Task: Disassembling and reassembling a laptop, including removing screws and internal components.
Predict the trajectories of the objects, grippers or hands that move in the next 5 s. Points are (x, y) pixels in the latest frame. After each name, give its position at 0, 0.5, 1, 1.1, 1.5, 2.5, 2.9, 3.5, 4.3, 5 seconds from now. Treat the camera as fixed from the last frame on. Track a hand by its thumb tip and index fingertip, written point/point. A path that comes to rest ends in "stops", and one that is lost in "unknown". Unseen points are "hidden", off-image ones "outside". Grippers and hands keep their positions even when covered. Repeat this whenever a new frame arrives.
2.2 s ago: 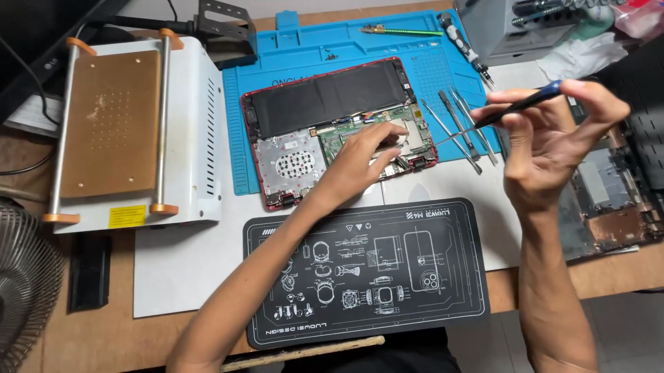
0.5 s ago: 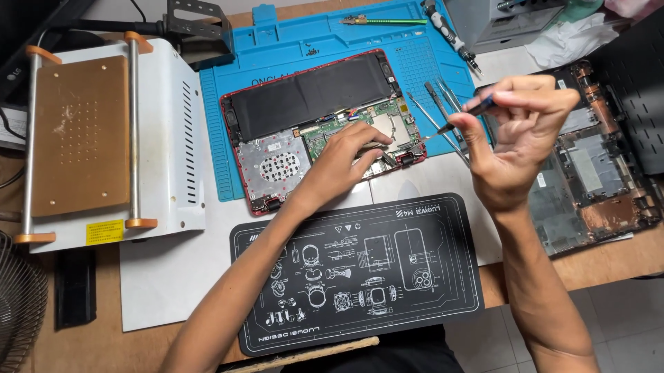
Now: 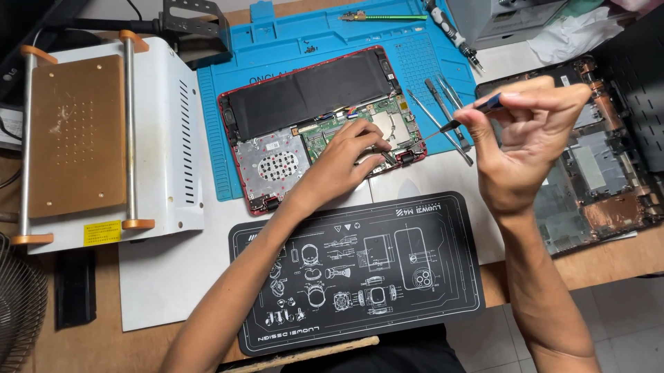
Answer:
black precision screwdriver with blue cap: (460, 121) (489, 131) (462, 194) (463, 195) (465, 192) (459, 164) (458, 165) (459, 164) (448, 164) (453, 161)
left hand: (384, 157)/(388, 153) (388, 158)/(385, 157) (391, 150)/(392, 144) (394, 148)/(388, 146) (400, 160)/(397, 154) (403, 153)/(402, 151) (390, 167)/(397, 164) (398, 171)/(400, 161) (383, 170)/(392, 157) (385, 170)/(398, 158)
right hand: (466, 105)/(522, 100) (502, 110)/(539, 105) (423, 189)/(405, 167) (420, 189)/(404, 167) (422, 190)/(407, 168) (418, 164)/(418, 158) (415, 166)/(417, 159) (416, 164)/(417, 156) (404, 163)/(411, 152) (417, 160)/(418, 152)

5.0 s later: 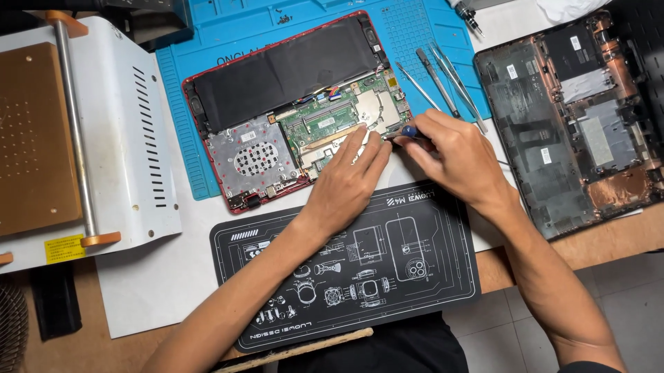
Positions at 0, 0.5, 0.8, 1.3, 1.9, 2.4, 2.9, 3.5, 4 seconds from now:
black precision screwdriver with blue cap: (448, 144) (450, 140) (447, 140) (449, 144) (447, 133) (467, 154) (457, 150) (408, 34) (384, 27)
left hand: (373, 158)/(387, 144) (370, 162)/(382, 144) (371, 162)/(382, 145) (375, 161)/(389, 145) (377, 157)/(389, 131) (378, 155)/(391, 130) (380, 154)/(391, 131) (390, 171)/(389, 142) (390, 171)/(387, 142)
right hand: (409, 144)/(409, 136) (402, 132)/(404, 125) (396, 129)/(393, 124) (401, 128)/(411, 128) (408, 126)/(415, 133) (426, 139)/(408, 129) (411, 150)/(411, 137) (429, 63)/(402, 57) (405, 51)/(386, 41)

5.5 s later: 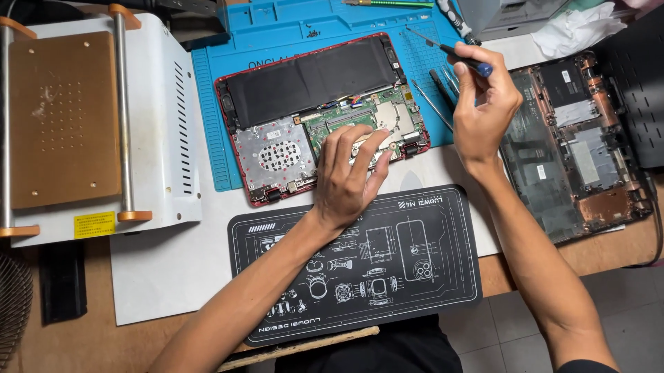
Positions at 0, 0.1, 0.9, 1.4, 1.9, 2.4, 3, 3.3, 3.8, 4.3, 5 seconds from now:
black precision screwdriver with blue cap: (448, 50) (453, 48) (490, 131) (499, 133) (502, 130) (506, 91) (485, 92) (483, 88) (499, 93) (497, 86) (512, 90)
left hand: (389, 150)/(383, 132) (390, 150)/(384, 131) (381, 141)/(386, 134) (390, 146)/(391, 145) (386, 150)/(391, 148) (403, 157)/(378, 112) (399, 152)/(381, 116) (403, 126)/(400, 125) (388, 44)/(399, 53) (399, 34)/(407, 45) (456, 70)/(447, 72)
right hand: (463, 62)/(460, 49) (468, 59)/(466, 47) (525, 131)/(536, 122) (536, 130)/(547, 123) (537, 124)/(545, 116) (530, 81)/(592, 69) (501, 84)/(545, 69) (500, 77)/(537, 54) (507, 79)/(550, 65) (479, 88)/(526, 70) (514, 83)/(536, 52)

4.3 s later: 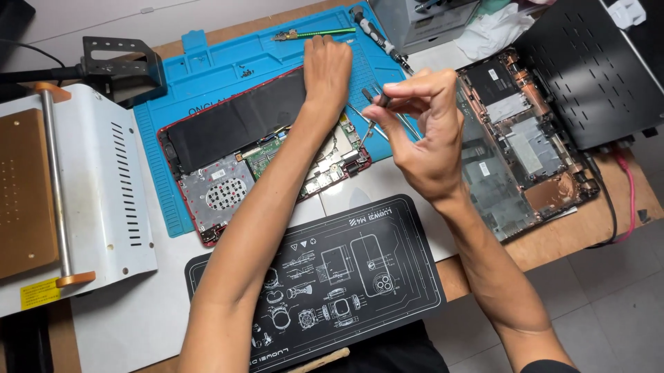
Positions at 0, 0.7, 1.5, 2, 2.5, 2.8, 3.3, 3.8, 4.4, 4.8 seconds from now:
black precision screwdriver with blue cap: (378, 107) (393, 108) (513, 187) (496, 100) (387, 125) (382, 122) (379, 121) (377, 122) (216, 211) (189, 221)
left hand: (331, 59)/(340, 68) (377, 87)/(369, 91) (446, 136)/(457, 135) (381, 118)/(376, 119) (343, 138)/(341, 142) (344, 135)/(342, 141) (341, 134)/(339, 141) (231, 189)/(235, 196) (194, 213)/(204, 223) (176, 219)/(192, 227)
right hand: (366, 110)/(395, 90) (394, 101)/(402, 73) (486, 160)/(475, 140) (497, 91)/(532, 75) (397, 106)/(428, 93) (393, 103)/(425, 90) (369, 107)/(419, 89) (378, 91)/(416, 85) (239, 198)/(270, 200) (203, 202)/(234, 213)

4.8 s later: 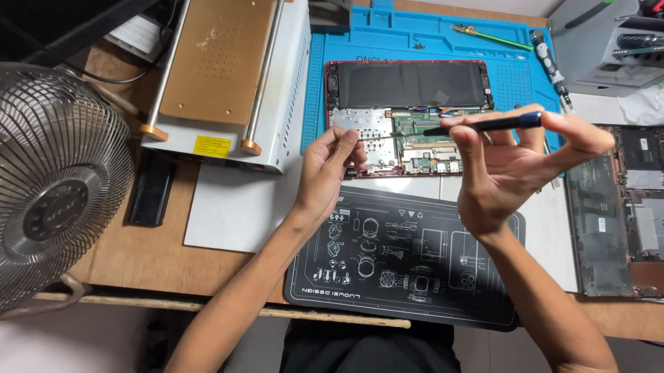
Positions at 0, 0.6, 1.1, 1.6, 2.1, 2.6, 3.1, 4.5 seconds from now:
black precision screwdriver with blue cap: (452, 130) (364, 136) (369, 135) (369, 133) (364, 132) (362, 131) (443, 174) hidden
black laptop bottom cover: (622, 207) (622, 207) (622, 207) (622, 207) (622, 207) (622, 207) (622, 207) (636, 214)
left hand: (353, 135)/(357, 148) (295, 121)/(326, 109) (295, 121)/(326, 111) (296, 122)/(328, 111) (302, 123)/(331, 113) (304, 123)/(335, 116) (349, 132)/(361, 133) (617, 172)/(622, 159)
right hand: (462, 120)/(539, 133) (376, 133)/(400, 117) (361, 142)/(399, 115) (357, 136)/(400, 111) (354, 138)/(394, 109) (360, 134)/(389, 113) (458, 171)/(504, 158) (584, 279)/(599, 272)

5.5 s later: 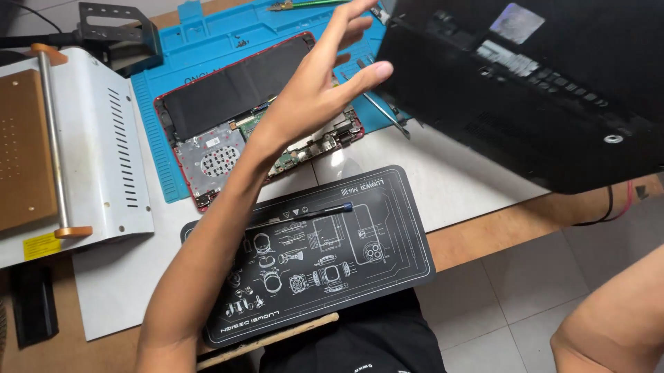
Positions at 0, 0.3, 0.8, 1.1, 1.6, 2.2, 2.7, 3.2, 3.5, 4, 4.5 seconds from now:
black laptop bottom cover: (524, 88) (326, 106) (228, 114) (235, 107) (231, 112) (220, 106) (225, 107) (216, 109) (215, 108) (216, 108) (231, 115)
left hand: (387, 68)/(377, 4) (219, 130)/(222, 92) (158, 159)/(157, 142) (170, 152)/(172, 138) (175, 156)/(176, 143) (163, 138)/(164, 128) (163, 148)/(165, 139) (161, 152)/(164, 142) (163, 145)/(165, 135) (163, 150)/(165, 140) (184, 187)/(170, 168)
right hand: (648, 60)/(654, 38) (507, 5)/(505, 22) (359, 112)/(352, 102) (360, 113)/(352, 101) (358, 115)/(350, 103) (359, 109)/(349, 94) (354, 113)/(347, 97) (354, 112)/(345, 101) (353, 113)/(344, 103) (354, 113)/(347, 105) (353, 124)/(344, 116)

